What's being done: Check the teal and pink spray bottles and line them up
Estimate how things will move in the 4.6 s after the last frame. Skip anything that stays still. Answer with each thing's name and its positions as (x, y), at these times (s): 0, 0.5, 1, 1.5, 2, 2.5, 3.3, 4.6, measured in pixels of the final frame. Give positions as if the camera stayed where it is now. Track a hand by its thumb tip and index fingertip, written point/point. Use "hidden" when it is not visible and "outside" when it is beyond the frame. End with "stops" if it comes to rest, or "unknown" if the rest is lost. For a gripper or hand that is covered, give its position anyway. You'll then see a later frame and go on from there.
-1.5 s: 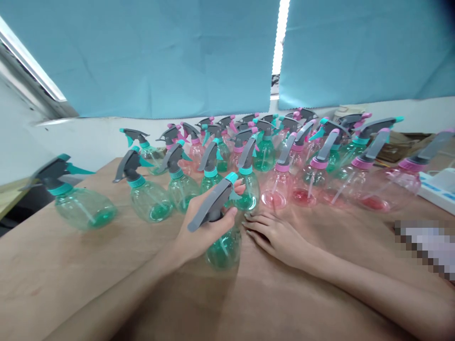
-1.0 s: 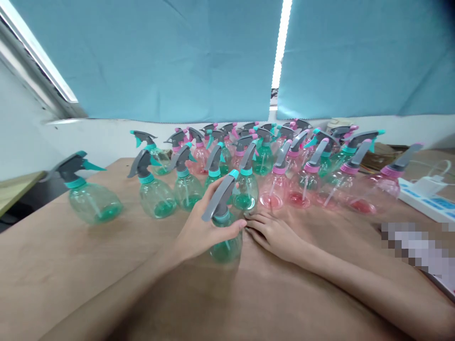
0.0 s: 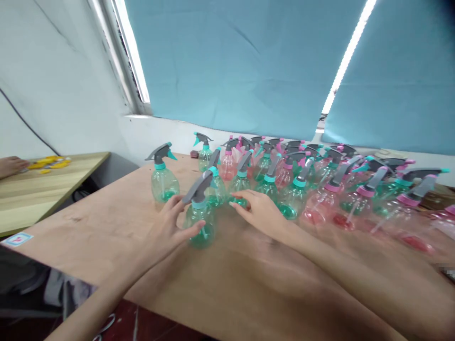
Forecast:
teal spray bottle with grey trigger head: (200, 215) (184, 189) (187, 182) (189, 174) stops
teal spray bottle with grey trigger head: (216, 184) (212, 187) (211, 186) (240, 217) (312, 231) (312, 222) (311, 219) (310, 219)
left hand: (203, 220)/(198, 201) (185, 189)/(181, 177) (188, 182)/(185, 172) (195, 188)/(187, 176) (330, 222)/(314, 197) (333, 201)/(338, 191) (318, 204)/(328, 190) (318, 203)/(325, 195)
right hand: (234, 204)/(231, 197) (202, 191)/(218, 171) (200, 193)/(216, 175) (229, 232)/(246, 210) (303, 251)/(312, 225) (311, 255)/(304, 212) (313, 236)/(300, 229) (312, 235)/(300, 228)

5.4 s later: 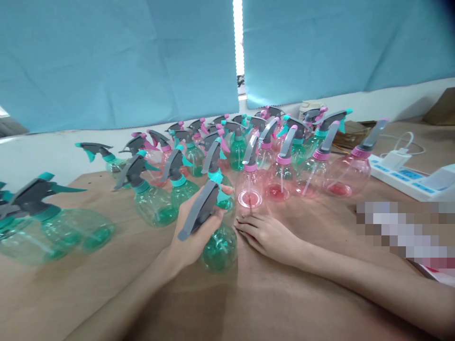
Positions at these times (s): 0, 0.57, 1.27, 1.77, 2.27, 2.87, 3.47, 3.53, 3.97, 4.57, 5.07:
left hand: (223, 210)/(231, 192) (223, 209)/(231, 191) (221, 214)/(231, 191) (218, 215)/(231, 196) (217, 216)/(224, 210) (221, 209)/(230, 190) (222, 208)/(229, 191) (222, 208)/(229, 192) (222, 209)/(229, 191) (218, 215)/(231, 195) (219, 215)/(222, 211)

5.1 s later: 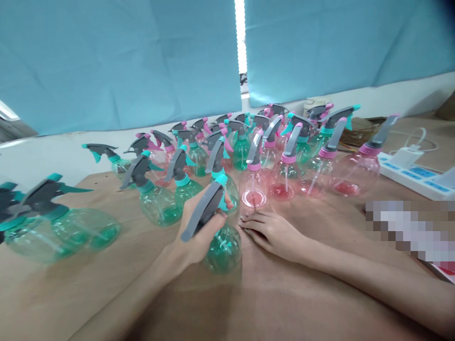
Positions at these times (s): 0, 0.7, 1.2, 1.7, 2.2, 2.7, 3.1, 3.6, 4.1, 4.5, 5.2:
left hand: (224, 214)/(227, 210) (224, 214)/(235, 191) (224, 213)/(235, 191) (224, 212)/(235, 191) (224, 214)/(236, 190) (224, 217)/(230, 204) (224, 216)/(228, 208) (225, 213)/(235, 196) (226, 212)/(236, 196) (227, 213)/(237, 194) (224, 214)/(234, 201)
right hand: (249, 232)/(238, 226) (249, 232)/(238, 227) (250, 232)/(238, 228) (250, 232)/(238, 228) (250, 232)/(239, 227) (250, 232)/(238, 227) (249, 233)/(238, 227) (250, 248)/(239, 226) stops

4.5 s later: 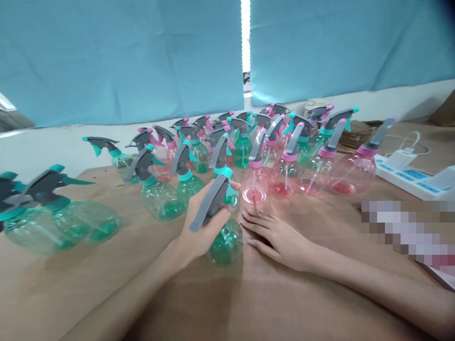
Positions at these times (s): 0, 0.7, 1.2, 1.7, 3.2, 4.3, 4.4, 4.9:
teal spray bottle with grey trigger head: (223, 227) (223, 228) (223, 228) (222, 226) (121, 240) (126, 209) (122, 203) (122, 203)
teal spray bottle with grey trigger head: (159, 191) (159, 191) (159, 191) (159, 191) (159, 191) (157, 204) (156, 205) (150, 254)
left hand: (230, 207)/(240, 189) (227, 207)/(237, 195) (226, 208)/(231, 205) (231, 204)/(238, 188) (108, 237)/(107, 229) (111, 213)/(96, 194) (105, 220)/(89, 200) (141, 254)/(136, 213)
right hand: (251, 243)/(239, 223) (251, 244)/(239, 223) (251, 243)/(239, 223) (252, 244)/(240, 223) (155, 216)/(159, 192) (137, 210)/(156, 191) (137, 212)/(156, 195) (144, 262)/(146, 232)

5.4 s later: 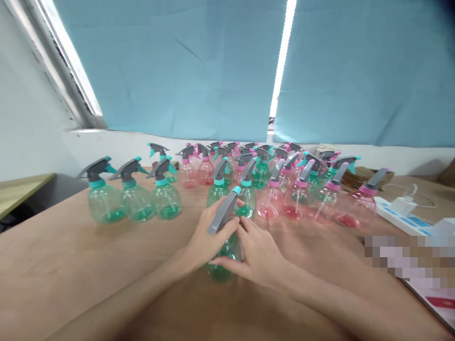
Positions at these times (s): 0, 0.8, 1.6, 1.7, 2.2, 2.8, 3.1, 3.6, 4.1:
teal spray bottle with grey trigger head: (223, 244) (240, 228) stops
left hand: (237, 216)/(242, 206) (250, 209)/(259, 200) (248, 210)/(252, 208) (247, 209)/(252, 207) (247, 210)/(253, 206) (246, 210)/(254, 202) (248, 210)/(253, 206) (248, 211)/(254, 203) (247, 210)/(257, 196)
right hand: (215, 261)/(224, 231) (257, 244)/(250, 228) stops

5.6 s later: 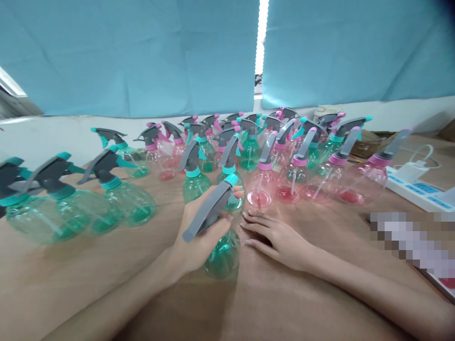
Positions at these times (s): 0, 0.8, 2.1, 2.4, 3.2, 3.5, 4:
left hand: (228, 215)/(233, 210) (228, 215)/(240, 192) unknown

